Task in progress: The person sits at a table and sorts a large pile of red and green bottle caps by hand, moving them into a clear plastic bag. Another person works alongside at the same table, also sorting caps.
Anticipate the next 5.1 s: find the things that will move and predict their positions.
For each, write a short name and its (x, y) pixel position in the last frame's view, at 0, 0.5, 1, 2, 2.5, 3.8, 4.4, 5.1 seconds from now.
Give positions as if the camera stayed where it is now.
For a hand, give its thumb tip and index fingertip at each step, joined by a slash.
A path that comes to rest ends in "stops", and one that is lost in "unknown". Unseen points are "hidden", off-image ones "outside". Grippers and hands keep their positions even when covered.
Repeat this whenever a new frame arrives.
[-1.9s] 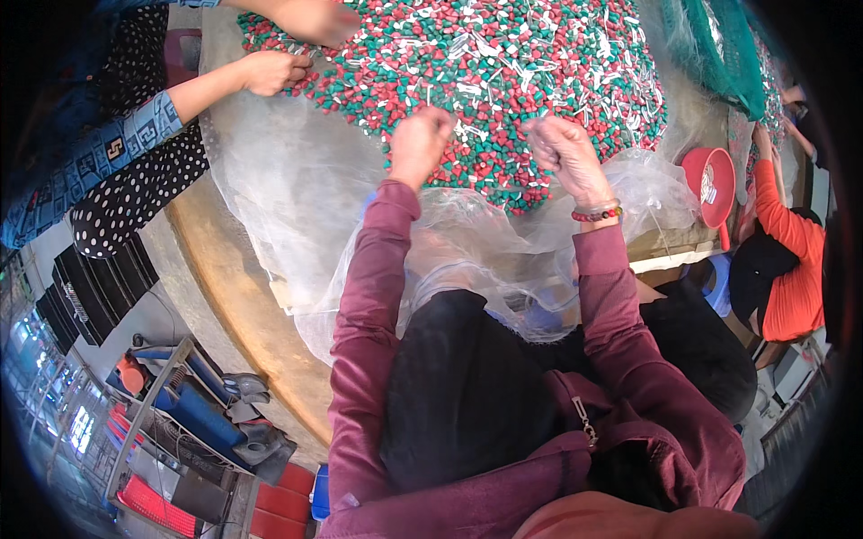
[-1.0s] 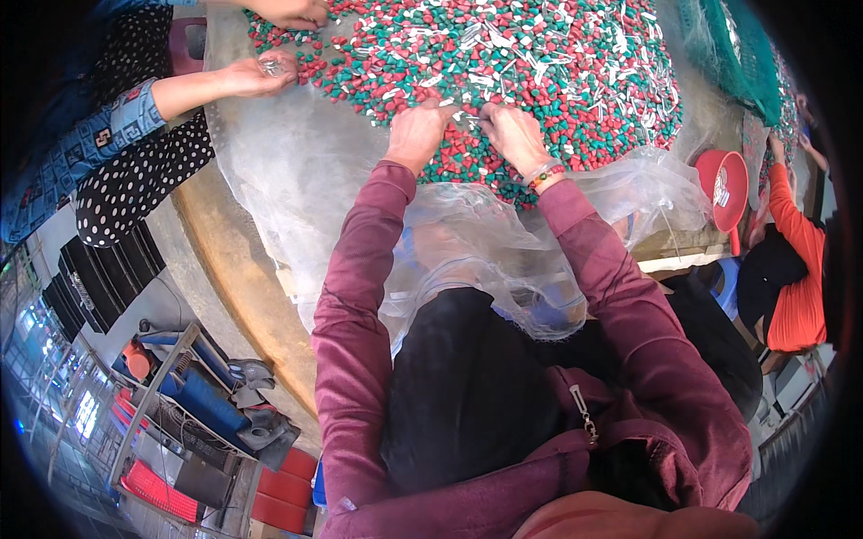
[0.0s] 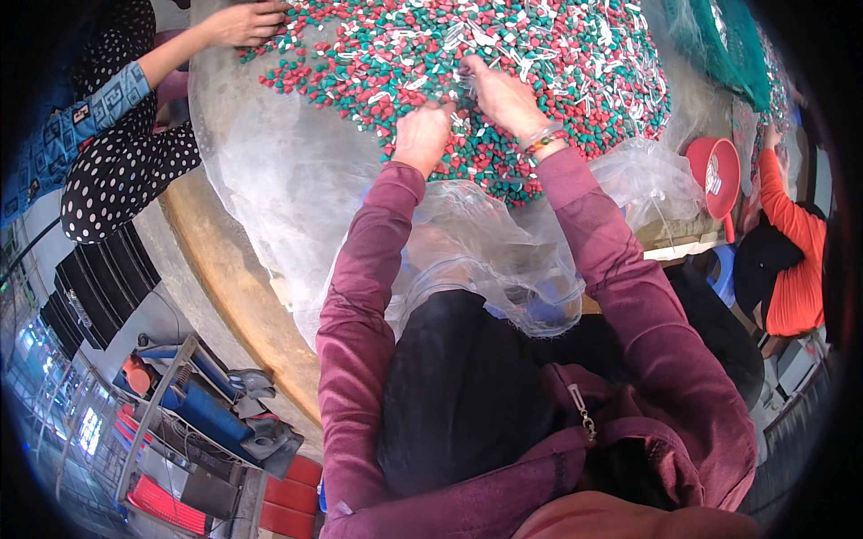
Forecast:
bunch of small silver metal pieces: (546, 124) (538, 117) (545, 116) (571, 127) (534, 126) hidden (540, 129) (476, 122)
left hand: (444, 125)/(450, 109) (432, 119)/(434, 118) (479, 112)/(466, 105) (438, 124)/(438, 126) (465, 115)/(456, 109) (316, 99)/(346, 101) (400, 102)/(382, 103) (346, 92)/(360, 107)
right hand: (478, 85)/(473, 71) (544, 109)/(534, 112) (537, 87)/(529, 103) (579, 98)/(579, 132) (522, 111)/(520, 126) (457, 132)/(464, 132) (540, 100)/(522, 122) (461, 126)/(461, 129)

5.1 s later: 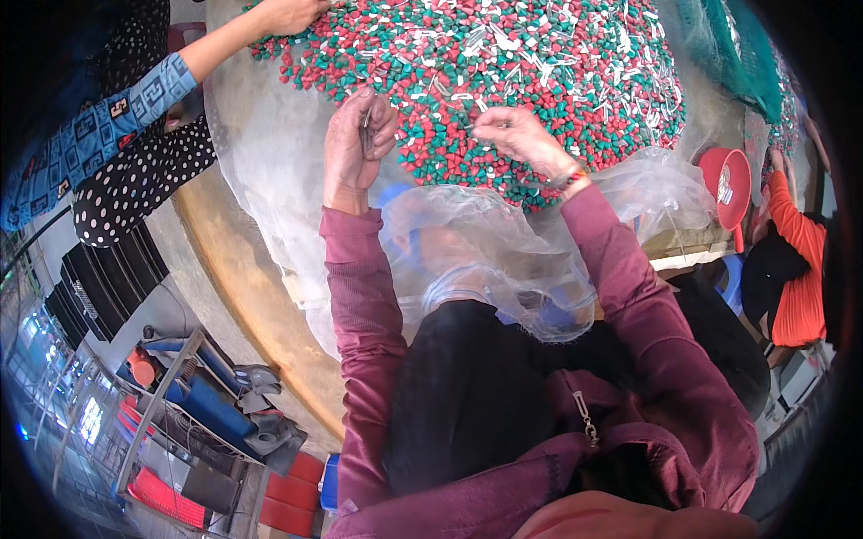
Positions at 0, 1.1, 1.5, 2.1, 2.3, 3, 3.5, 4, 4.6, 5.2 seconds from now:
bunch of small silver metal pieces: (496, 125) (570, 134) (599, 139) (574, 123) (565, 118) (536, 103) (548, 117) (559, 132) (507, 142) (569, 103)
bunch of small silver metal pieces: (367, 132) (388, 118) hidden hidden hidden hidden (392, 135) hidden hidden hidden
left hand: (369, 91)/(382, 107) (392, 89)/(411, 89) (490, 121)/(488, 137) (442, 89)/(425, 88) (451, 114)/(438, 107) (457, 115)/(444, 110) (382, 115)/(401, 120) (472, 119)/(465, 114) (489, 119)/(487, 111) (469, 102)/(483, 90)
right hand: (481, 129)/(481, 132) (487, 123)/(489, 122) (609, 125)/(595, 127) (484, 124)/(488, 120) (485, 131)/(487, 126) (514, 99)/(509, 106) (487, 124)/(476, 107) (544, 115)/(540, 114) (525, 116)/(494, 108) (588, 88)/(579, 80)

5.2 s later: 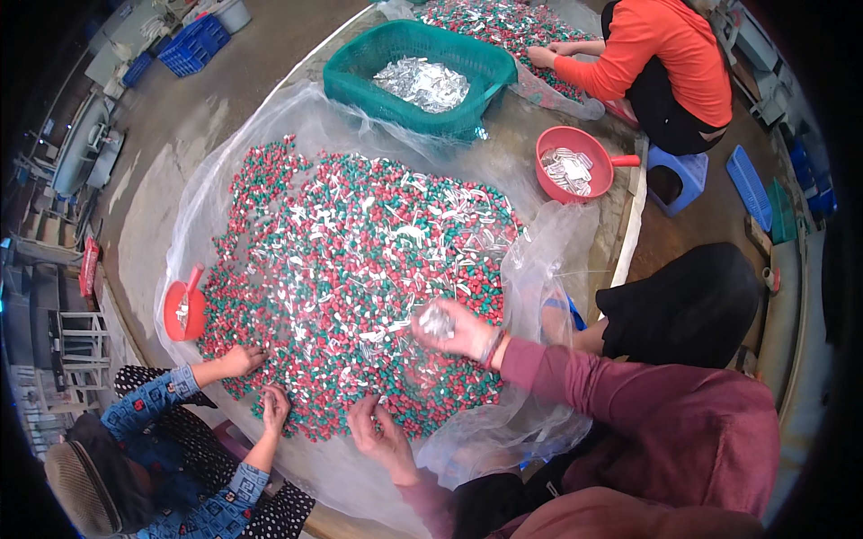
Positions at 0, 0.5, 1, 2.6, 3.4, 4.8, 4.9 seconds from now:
left hand: (381, 408)/(379, 399) (387, 399)/(376, 388) (436, 385)/(411, 378) (382, 399)/(373, 383) (430, 381)/(422, 375) (436, 348)/(424, 362) (441, 348)/(430, 361)
right hand: (432, 297)/(423, 303) (453, 119)/(437, 128) (432, 336)/(404, 323) (460, 288)/(457, 284) (503, 235)/(524, 212) (467, 317)/(460, 319) (476, 302)/(467, 304)

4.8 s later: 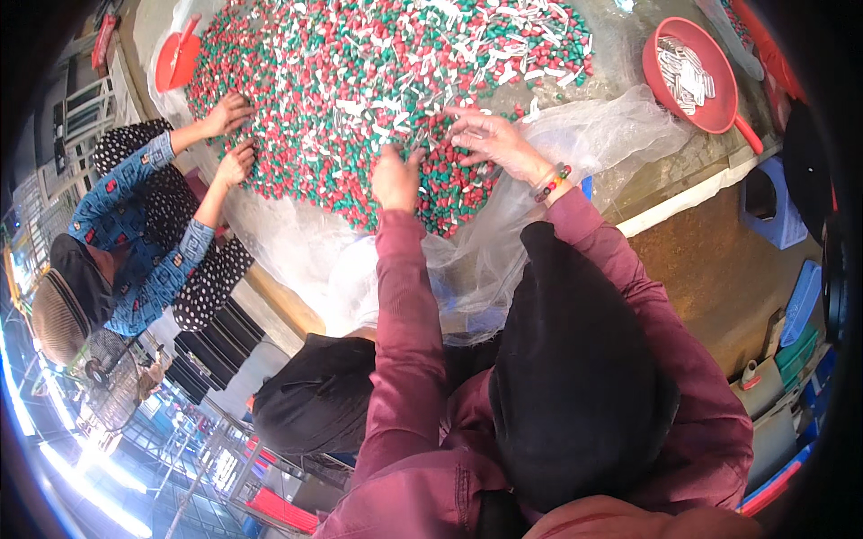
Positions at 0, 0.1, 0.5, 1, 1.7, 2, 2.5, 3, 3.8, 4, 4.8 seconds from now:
bunch of small silver metal pieces: hidden hidden (537, 107) (538, 102) (540, 93) (531, 80) hidden hidden hidden hidden hidden
bunch of small silver metal pieces: hidden hidden hidden hidden hidden hidden hidden (369, 182) (394, 163) (368, 176) (388, 171)
left hand: (418, 147)/(399, 156) (425, 148)/(409, 156) (388, 143)/(414, 158) (490, 127)/(481, 120) (402, 181)/(390, 185) (398, 168)/(393, 178) (408, 187)/(402, 194) (374, 178)/(375, 182) (391, 152)/(396, 160) (353, 169)/(367, 159) (377, 157)/(386, 159)
right hand: (460, 133)/(453, 131) (481, 122)/(471, 119) (565, 99)/(558, 91) (531, 101)/(527, 89) (536, 75)/(528, 84) (530, 62)/(522, 77) (440, 97)/(443, 99) (457, 124)/(462, 117) (487, 102)/(484, 100) (488, 111)/(488, 111) (458, 128)/(458, 119)

